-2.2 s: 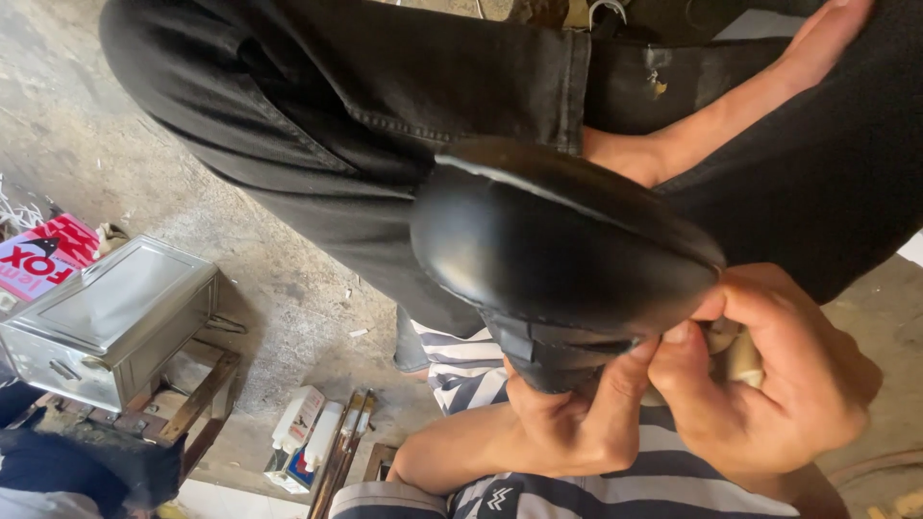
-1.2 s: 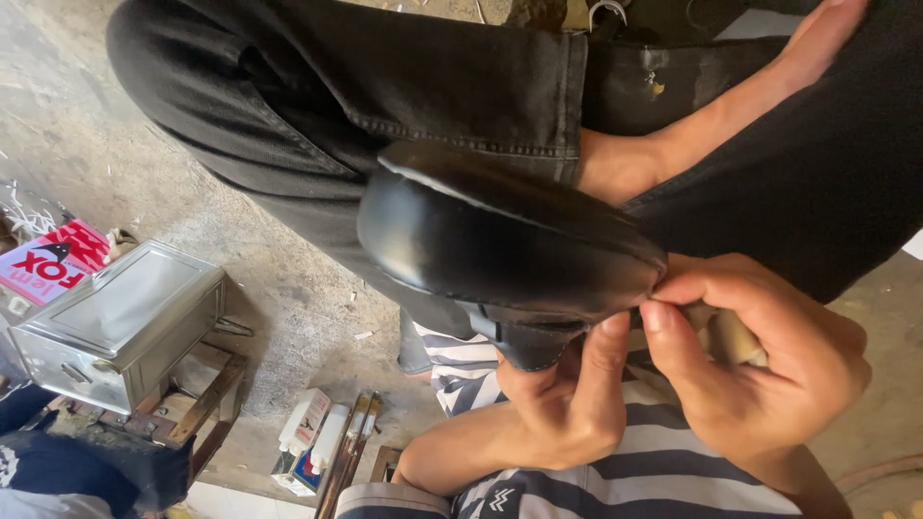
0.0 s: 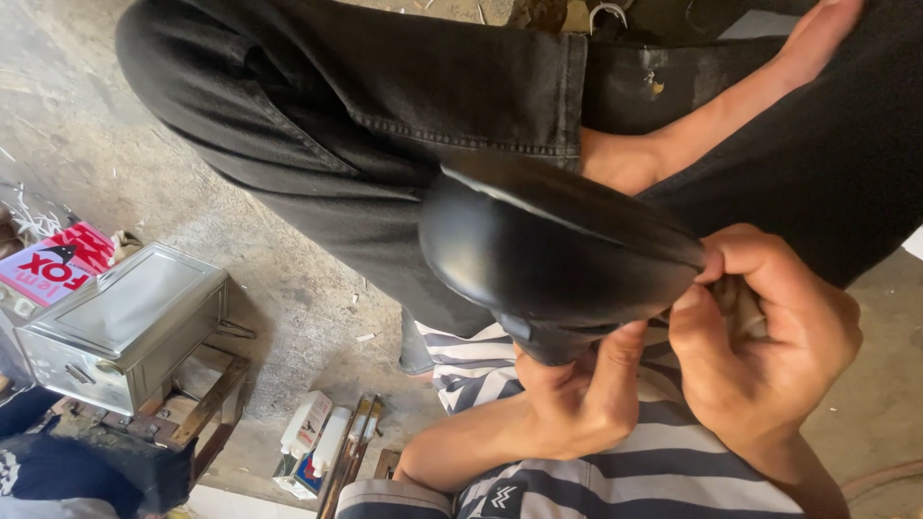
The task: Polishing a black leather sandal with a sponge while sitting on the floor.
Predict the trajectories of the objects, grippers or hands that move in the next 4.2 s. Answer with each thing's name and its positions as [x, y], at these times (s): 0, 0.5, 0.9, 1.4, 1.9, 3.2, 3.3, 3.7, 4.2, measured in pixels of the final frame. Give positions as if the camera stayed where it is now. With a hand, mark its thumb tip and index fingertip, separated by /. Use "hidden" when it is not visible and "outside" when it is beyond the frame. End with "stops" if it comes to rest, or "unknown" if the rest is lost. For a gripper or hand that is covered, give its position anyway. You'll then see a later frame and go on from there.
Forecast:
black leather sandal: [560, 255] [587, 222] [577, 240] [589, 201] [587, 207] [594, 224] [609, 216] [583, 208] [533, 168]
beige polishing sponge: [740, 310] [769, 305] [684, 262] [667, 246] [666, 263] [667, 265] [682, 266] [659, 288] [646, 198]
left hand: [608, 324]/[611, 316] [599, 279]/[603, 286] [568, 259]/[584, 284] [592, 245]/[562, 237] [593, 231]/[571, 241] [585, 204]/[565, 222] [525, 228]/[513, 275] [588, 303]/[590, 237] [567, 228]/[560, 206]
right hand: [689, 279]/[690, 277] [689, 268]/[702, 266] [675, 304]/[610, 176] [605, 281]/[590, 197] [599, 298]/[598, 226] [612, 297]/[597, 216] [625, 302]/[604, 205] [602, 331]/[573, 234] [612, 199]/[618, 177]

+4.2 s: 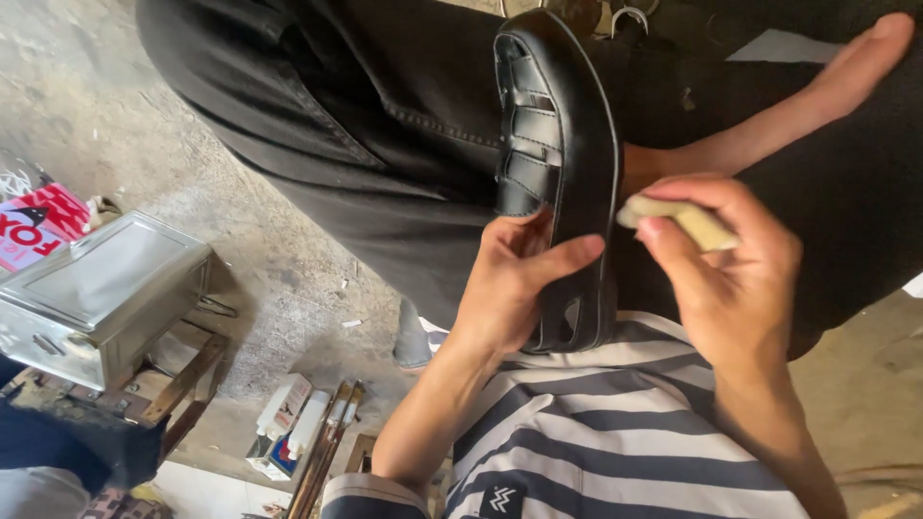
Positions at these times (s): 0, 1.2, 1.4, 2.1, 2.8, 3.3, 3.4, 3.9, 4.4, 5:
black leather sandal: [570, 180] [571, 175] [572, 174] [571, 177] [578, 175] [575, 176] [571, 179] [599, 232] [611, 255] [646, 299]
beige polishing sponge: [681, 221] [628, 239] [639, 198] [655, 254] hidden hidden hidden [702, 264] [616, 396] [773, 285]
left hand: [599, 244]/[593, 221] [605, 221]/[583, 233] [597, 226]/[574, 241] [589, 231]/[589, 202] [554, 222]/[582, 192] [479, 179]/[559, 149] [473, 179]/[559, 157] [590, 359]/[598, 350] [578, 375]/[569, 389] [610, 396]/[610, 425]
right hand: [645, 218]/[654, 197] [604, 208]/[625, 219] [614, 163]/[625, 173] [624, 243]/[644, 238] [603, 214]/[600, 222] [576, 356]/[556, 339] [568, 384]/[553, 369] [677, 268]/[694, 250] [576, 382]/[579, 358] [735, 283]/[767, 271]

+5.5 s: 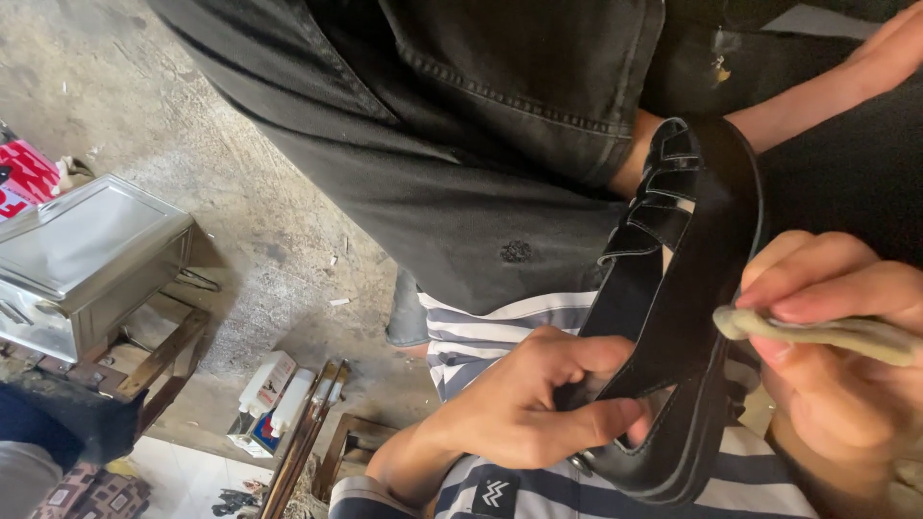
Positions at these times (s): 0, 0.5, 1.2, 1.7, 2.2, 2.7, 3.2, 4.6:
black leather sandal: [685, 303] [667, 256] [678, 261] [680, 260] [676, 253] [674, 255] [687, 277] [719, 327]
beige polishing sponge: [815, 333] [683, 379] [681, 389] [705, 349] [710, 320] [739, 318] [776, 366] [857, 401]
left hand: [647, 407]/[626, 434] [642, 367]/[633, 386] [652, 372]/[651, 391] [661, 374]/[655, 391] [666, 372]/[622, 388] [682, 376]/[661, 407] [667, 368]/[648, 406] [670, 410]/[671, 450]
right hand: [770, 340]/[788, 321] [639, 351]/[655, 342] [638, 358]/[649, 358] [690, 323]/[688, 338] [681, 288]/[684, 306] [697, 278]/[714, 298] [738, 350]/[767, 354] [823, 388]/[853, 384]

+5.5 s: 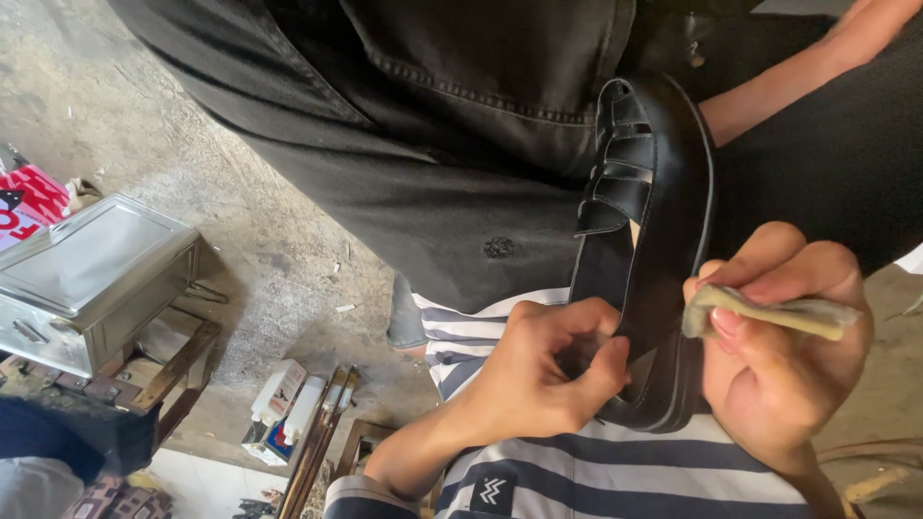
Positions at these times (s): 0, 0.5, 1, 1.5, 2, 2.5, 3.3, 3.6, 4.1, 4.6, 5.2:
black leather sandal: [652, 252] [650, 249] [651, 251] [641, 252] [637, 255] [624, 251] [566, 242] [614, 240] [599, 217] [594, 221] [590, 217]
beige polishing sponge: [764, 313] [776, 303] [769, 303] [762, 303] [761, 304] [677, 407] [732, 376] [689, 411] [721, 360] [679, 404] [695, 330]
left hand: [625, 340]/[609, 374] [610, 351]/[593, 380] [625, 347]/[615, 380] [614, 353]/[605, 390] [614, 376]/[623, 390] [621, 382]/[631, 390] [644, 393]/[649, 386] [633, 363]/[632, 375] [644, 351]/[651, 337] [627, 337]/[635, 340] [620, 333]/[626, 345]
right hand: [729, 307]/[755, 297] [741, 300]/[767, 287] [733, 299]/[758, 286] [725, 300]/[744, 285] [724, 302]/[746, 285] [615, 383]/[641, 365] [681, 385]/[678, 368] [672, 429]/[673, 360] [678, 314]/[715, 326] [637, 362]/[643, 360] [653, 289]/[674, 295]

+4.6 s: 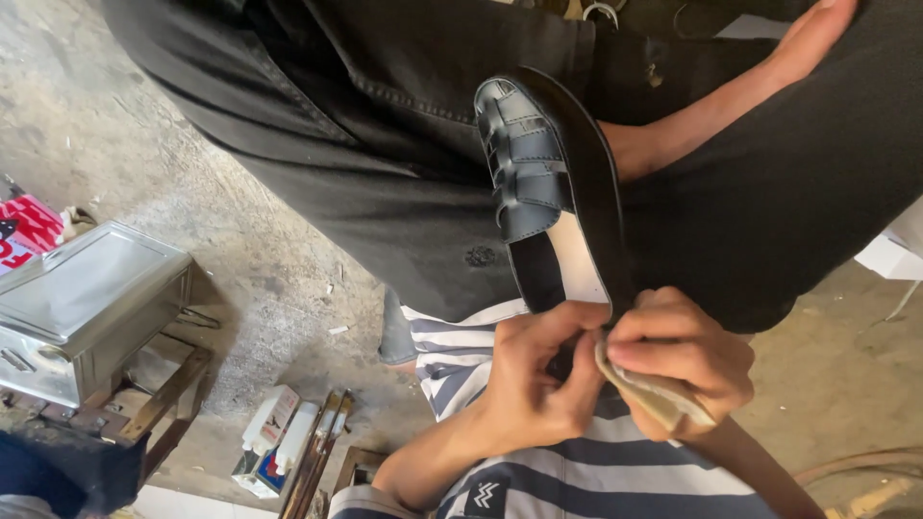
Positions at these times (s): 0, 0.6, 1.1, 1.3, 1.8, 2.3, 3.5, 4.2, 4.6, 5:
black leather sandal: [562, 223] [558, 219] [596, 316] [612, 290] [600, 258] [634, 236] [626, 307] [626, 296] stops
beige polishing sponge: [649, 392] [660, 322] [701, 338] [745, 275] [831, 249] [734, 276] [772, 330] [775, 318] stops
left hand: [597, 330]/[605, 332] [589, 325]/[596, 337] [531, 292]/[566, 321] [419, 255]/[387, 204] [583, 256]/[479, 109] [644, 267]/[522, 143] [631, 351]/[509, 186] [638, 333]/[521, 162] stops
right hand: [609, 355]/[614, 353] [620, 286]/[640, 289] [640, 317]/[663, 304] [700, 216]/[741, 228] [763, 242]/[785, 217] [667, 261]/[691, 264] [672, 319]/[715, 353] [690, 314]/[721, 342] [691, 317]/[718, 339] [697, 319]/[722, 339]

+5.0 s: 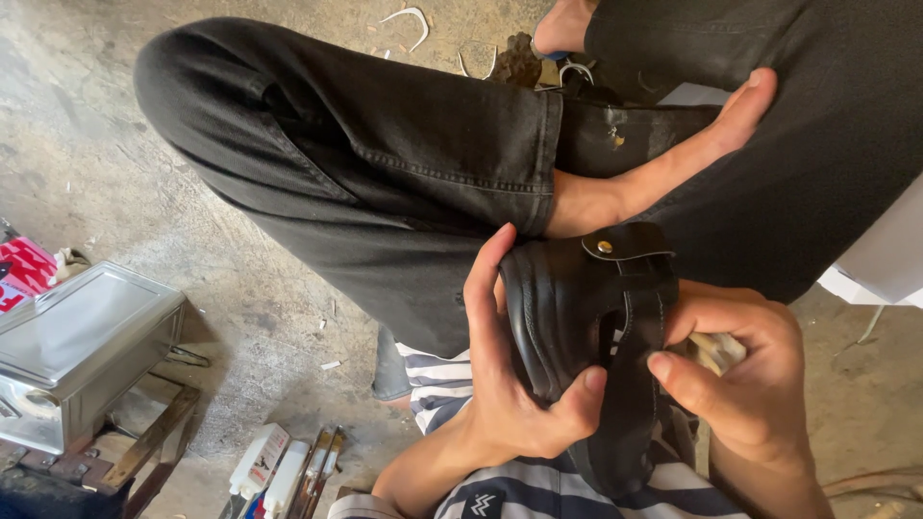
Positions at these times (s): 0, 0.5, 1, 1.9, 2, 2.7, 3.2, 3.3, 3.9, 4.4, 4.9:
beige polishing sponge: [717, 350] [716, 350] [717, 349] [714, 357] [713, 359] [757, 359] [709, 355] [714, 357] [715, 357] [742, 350] [748, 343]
left hand: [601, 368]/[504, 226] [598, 367]/[501, 226] [599, 365]/[502, 225] [597, 372]/[494, 231] [598, 371]/[494, 231] [581, 361]/[479, 229] [589, 366]/[485, 231] [586, 367]/[482, 231] [587, 372]/[479, 235] [583, 367]/[476, 232] [584, 367]/[476, 228]
right hand: [654, 356]/[677, 372] [653, 354]/[676, 370] [652, 351]/[671, 368] [641, 353]/[670, 375] [645, 348]/[672, 364] [680, 338]/[656, 344] [634, 341]/[653, 354] [638, 344]/[651, 354] [648, 346]/[645, 357] [662, 334]/[651, 333] [671, 318]/[656, 319]

